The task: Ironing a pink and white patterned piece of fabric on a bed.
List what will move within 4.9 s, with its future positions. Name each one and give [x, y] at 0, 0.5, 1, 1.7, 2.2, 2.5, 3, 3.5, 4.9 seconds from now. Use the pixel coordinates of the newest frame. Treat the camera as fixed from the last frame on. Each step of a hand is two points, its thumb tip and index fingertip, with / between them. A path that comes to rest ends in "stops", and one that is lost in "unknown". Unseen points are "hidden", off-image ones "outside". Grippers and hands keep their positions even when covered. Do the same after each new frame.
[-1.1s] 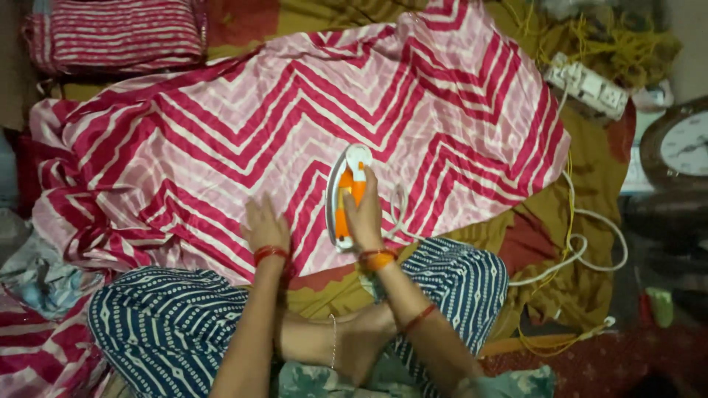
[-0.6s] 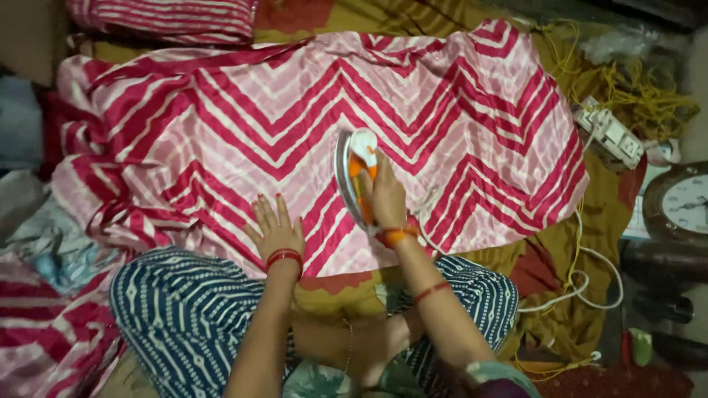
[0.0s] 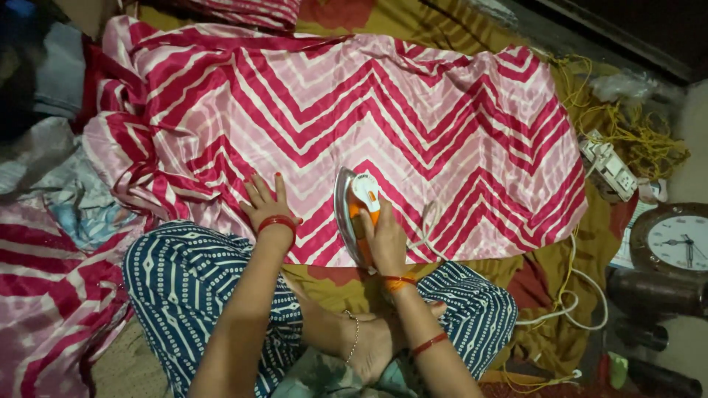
orange and white electric iron: [358, 217] [357, 153] [343, 198] [348, 104] [343, 107] [350, 91] [356, 85] [358, 127] [415, 96]
left hand: [301, 218]/[276, 172] [303, 220]/[278, 171] [305, 217]/[280, 171] [298, 216]/[279, 171] [285, 212]/[279, 170] [284, 215]/[279, 172] [288, 212]/[278, 171] [286, 208]/[278, 167] [303, 220]/[277, 172]
right hand: [363, 211]/[381, 199] [360, 140]/[377, 134] [350, 190]/[364, 185] [354, 90]/[370, 85] [347, 95]/[365, 89] [352, 71]/[371, 70] [360, 66]/[377, 54] [364, 115]/[383, 112] [422, 78]/[440, 74]

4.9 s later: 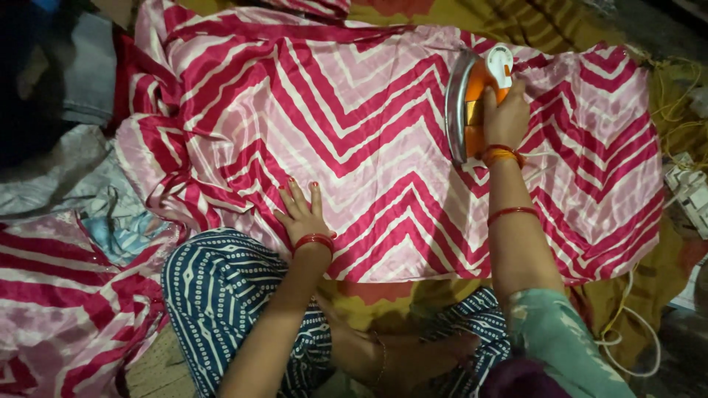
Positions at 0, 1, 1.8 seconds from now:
orange and white electric iron: [476, 106] [510, 128] [506, 213]
right hand: [488, 87]/[511, 83] [526, 111]/[544, 114] [521, 209]/[539, 210]

